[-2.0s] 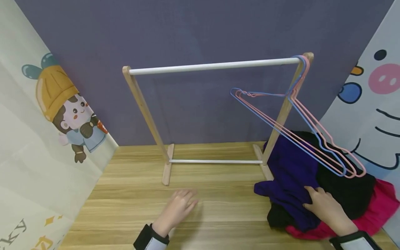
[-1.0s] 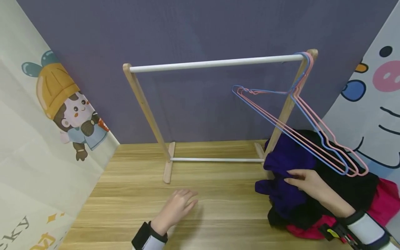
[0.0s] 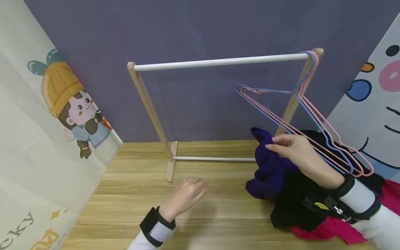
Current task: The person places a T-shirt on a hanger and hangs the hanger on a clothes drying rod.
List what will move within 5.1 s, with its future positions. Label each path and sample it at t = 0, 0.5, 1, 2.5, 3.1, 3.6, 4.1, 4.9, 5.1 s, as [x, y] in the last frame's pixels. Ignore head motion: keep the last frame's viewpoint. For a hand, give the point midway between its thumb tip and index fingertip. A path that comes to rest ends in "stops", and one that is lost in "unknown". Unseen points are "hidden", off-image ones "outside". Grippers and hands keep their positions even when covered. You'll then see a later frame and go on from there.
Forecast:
purple T-shirt: [270, 167] [261, 161] [253, 153] [230, 156] [205, 150] [216, 157] [221, 171] [218, 186] [212, 189]
left hand: [210, 188] [222, 176] [237, 163] [188, 122] [154, 109] [166, 119] [185, 135] [199, 154] [199, 157]
right hand: [270, 145] [262, 127] [252, 115] [256, 139] [250, 120] [263, 124] [270, 143] [271, 164] [278, 155]

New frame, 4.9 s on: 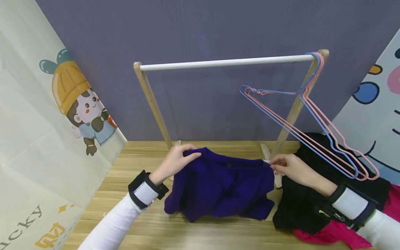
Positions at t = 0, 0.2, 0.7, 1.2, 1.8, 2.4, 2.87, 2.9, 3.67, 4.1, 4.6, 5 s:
purple T-shirt: [220, 186] [214, 189] [214, 190] [215, 191] [215, 192] [215, 191] [215, 191] [215, 191] [211, 192] stops
blue wire hanger: [298, 115] [298, 115] [298, 115] [297, 115] [300, 116] [297, 111] [292, 122] [291, 123] [288, 154] [283, 159] [281, 161] [285, 162]
left hand: [202, 154] [202, 157] [199, 159] [196, 162] [194, 164] [195, 165] [193, 164] [193, 164] [187, 162] [187, 165] [189, 169] [188, 168]
right hand: [274, 166] [282, 157] [327, 131] [336, 135] [332, 127] [330, 125] [326, 137] [325, 138] [331, 158] [327, 162] [325, 164] [329, 165]

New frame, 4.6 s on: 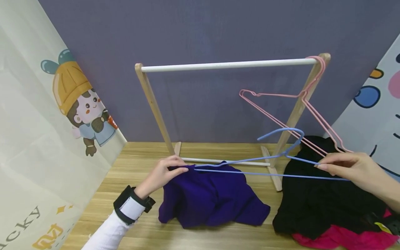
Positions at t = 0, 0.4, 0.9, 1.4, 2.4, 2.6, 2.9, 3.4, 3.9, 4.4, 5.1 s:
purple T-shirt: [210, 197] [210, 197] [211, 198] [211, 198] [212, 197] [212, 197] [212, 197] [213, 197] [213, 195] [212, 191] [210, 188]
blue wire hanger: [281, 164] [285, 165] [287, 164] [275, 166] [248, 169] [249, 168] [251, 167] [250, 167] [250, 163] [231, 162] [218, 156]
left hand: [188, 170] [187, 170] [188, 173] [191, 174] [201, 172] [203, 171] [203, 172] [200, 172] [205, 164] [216, 159] [218, 154]
right hand: [325, 167] [329, 169] [329, 165] [318, 167] [289, 171] [289, 171] [292, 170] [290, 171] [289, 169] [270, 166] [252, 163]

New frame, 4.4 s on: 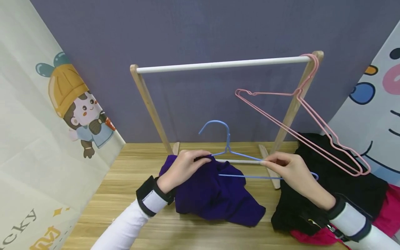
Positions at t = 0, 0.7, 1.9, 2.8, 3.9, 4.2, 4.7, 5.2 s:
purple T-shirt: [209, 190] [207, 188] [205, 187] [204, 186] [215, 183] [217, 183] stops
blue wire hanger: [228, 161] [215, 156] [203, 149] [202, 148] [192, 149] [193, 152] [196, 157] [206, 160]
left hand: [213, 159] [214, 153] [205, 148] [203, 146] [190, 151] [191, 154] [197, 160] [206, 161]
right hand: [266, 164] [248, 162] unknown

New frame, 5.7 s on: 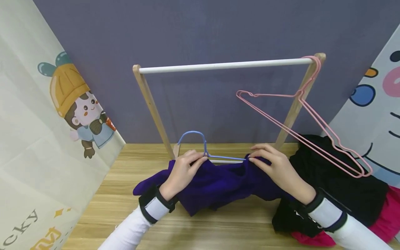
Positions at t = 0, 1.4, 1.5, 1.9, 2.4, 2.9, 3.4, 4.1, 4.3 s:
purple T-shirt: [219, 184] [221, 187] [222, 188] [223, 188] [225, 188] [228, 192] [223, 194] [210, 179] [206, 173]
blue wire hanger: [208, 157] [218, 161] [219, 161] [225, 160] [230, 158] [228, 158] [223, 158] [206, 137] [197, 126]
left hand: [209, 159] [220, 163] [221, 164] [215, 165] [200, 168] [198, 159] [201, 150] [184, 129] [180, 133]
right hand: [253, 160] [246, 171] [246, 172] [251, 171] [259, 171] [264, 184] [256, 204] [225, 185] [215, 174]

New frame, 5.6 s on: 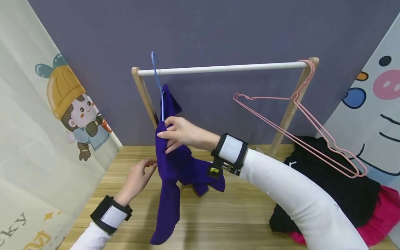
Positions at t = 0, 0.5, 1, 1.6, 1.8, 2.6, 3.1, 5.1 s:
purple T-shirt: [175, 161] [172, 165] [169, 167] [163, 169] [159, 170] [171, 162] stops
blue wire hanger: [162, 96] [162, 102] [160, 107] stops
left hand: [157, 164] [155, 167] [153, 173] [142, 174] [135, 170] [206, 209] [227, 216] [290, 222]
right hand: [160, 134] [158, 138] [155, 143] [150, 145] [151, 146] [201, 163] [256, 181] unknown

